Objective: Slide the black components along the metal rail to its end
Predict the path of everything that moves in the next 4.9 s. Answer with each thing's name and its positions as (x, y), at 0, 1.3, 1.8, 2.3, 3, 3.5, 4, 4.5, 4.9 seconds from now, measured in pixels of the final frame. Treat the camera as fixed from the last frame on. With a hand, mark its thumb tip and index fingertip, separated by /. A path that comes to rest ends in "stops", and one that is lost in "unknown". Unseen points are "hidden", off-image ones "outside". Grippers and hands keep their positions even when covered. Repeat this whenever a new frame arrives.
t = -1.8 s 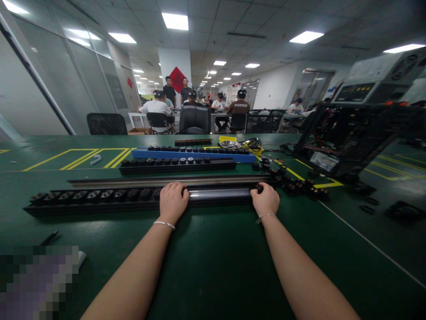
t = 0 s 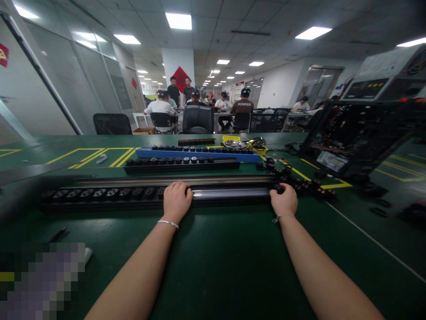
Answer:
black socket module: (280, 188) (305, 191) (318, 198) hidden hidden hidden hidden hidden hidden
left hand: (189, 189)/(190, 188) (189, 189)/(190, 188) (189, 189)/(190, 188) (189, 191)/(189, 187) (192, 191)/(191, 187) (196, 191)/(195, 186) (200, 193)/(196, 186) stops
right hand: (275, 191)/(279, 185) (297, 193)/(304, 188) (310, 200)/(317, 196) unknown

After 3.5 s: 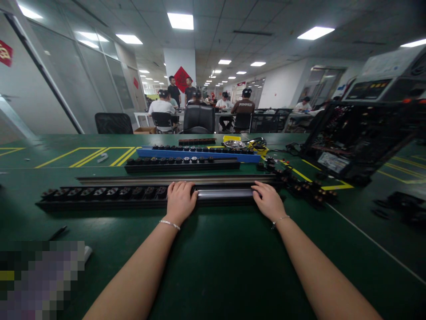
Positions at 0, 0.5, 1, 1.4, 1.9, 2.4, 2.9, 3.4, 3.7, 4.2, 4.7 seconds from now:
black socket module: (194, 189) (196, 190) (196, 190) (197, 189) (199, 190) (200, 190) (202, 190) (204, 190) (205, 190) (206, 191) (209, 191)
left hand: (196, 191)/(195, 186) (200, 193)/(196, 185) (201, 192)/(194, 190) (202, 193)/(194, 189) (202, 194)/(194, 189) (202, 194)/(196, 188) (203, 194)/(198, 188) (203, 195)/(200, 187) (203, 196)/(200, 188) (203, 196)/(201, 187) (205, 198)/(204, 189)

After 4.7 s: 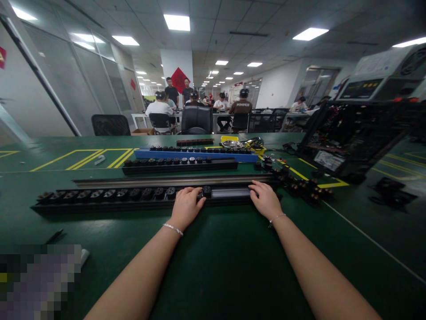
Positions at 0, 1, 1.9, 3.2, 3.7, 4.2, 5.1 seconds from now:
black socket module: (207, 191) (212, 191) (218, 191) (225, 190) (225, 191) (229, 191) (235, 190)
left hand: (203, 198)/(202, 190) (207, 203)/(207, 195) (208, 208)/(212, 196) stops
right hand: (252, 191)/(247, 187) (243, 192)/(238, 187) (215, 194)/(218, 186) (222, 192)/(223, 187) (223, 192)/(225, 186) (228, 191)/(229, 186) (233, 191)/(235, 187)

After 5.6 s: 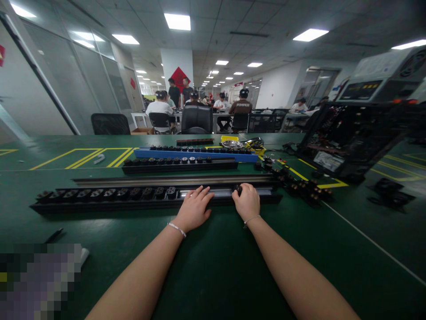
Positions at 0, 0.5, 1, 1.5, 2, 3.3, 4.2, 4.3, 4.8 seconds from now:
black socket module: (240, 190) (242, 189) (247, 189) (253, 189) (256, 189) (266, 189) (272, 188) (273, 188) (277, 188)
right hand: (237, 190)/(239, 186) (240, 190)/(242, 186) (244, 190)/(247, 186) (250, 190)/(252, 187) (253, 190)/(255, 186) (263, 190)/(265, 186) (269, 189)/(271, 187) (270, 189)/(272, 186) (274, 189)/(275, 186)

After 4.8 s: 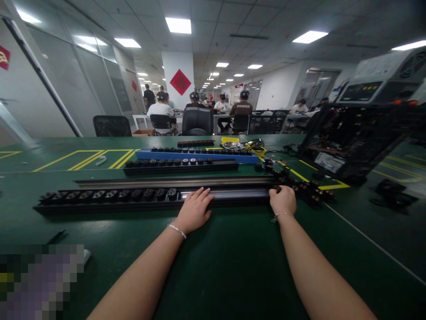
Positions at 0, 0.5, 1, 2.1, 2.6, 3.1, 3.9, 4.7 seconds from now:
black socket module: (278, 189) (283, 189) (293, 191) (307, 200) (311, 199) hidden hidden hidden
black socket module: (172, 191) (172, 191) (172, 191) (172, 191) (172, 191) (172, 191) (176, 191) (183, 191)
left hand: (209, 212)/(214, 196) (209, 211)/(214, 196) (209, 211)/(214, 196) (209, 211)/(214, 196) (208, 210)/(213, 195) (193, 192)/(193, 186) (177, 194)/(171, 195) (185, 194)/(179, 194)
right hand: (274, 191)/(276, 187) (279, 190)/(280, 187) (288, 191)/(290, 189) (295, 203)/(300, 203) (304, 201)/(311, 197) (255, 190)/(254, 188) (253, 193)/(251, 200) (253, 193)/(251, 201)

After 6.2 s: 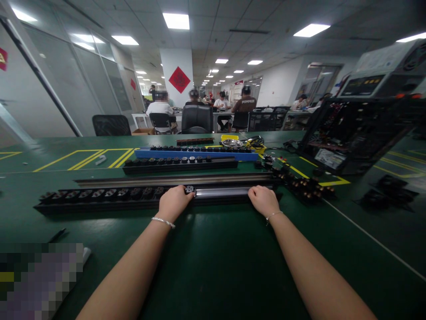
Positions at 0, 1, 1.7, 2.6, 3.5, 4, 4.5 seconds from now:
black socket module: (190, 189) (196, 189) (199, 189) (202, 189) (207, 189) (211, 188) (213, 189)
left hand: (193, 193)/(185, 194) (198, 193)/(192, 194) (199, 194)/(195, 192) (200, 195)/(197, 193) (200, 195)/(201, 192) (205, 200)/(204, 191) (206, 203)/(205, 191)
right hand: (252, 190)/(250, 198) (252, 190)/(251, 199) (252, 190)/(251, 199) (252, 190)/(251, 199) (240, 190)/(237, 187) (212, 192)/(213, 184) (210, 192)/(212, 187)

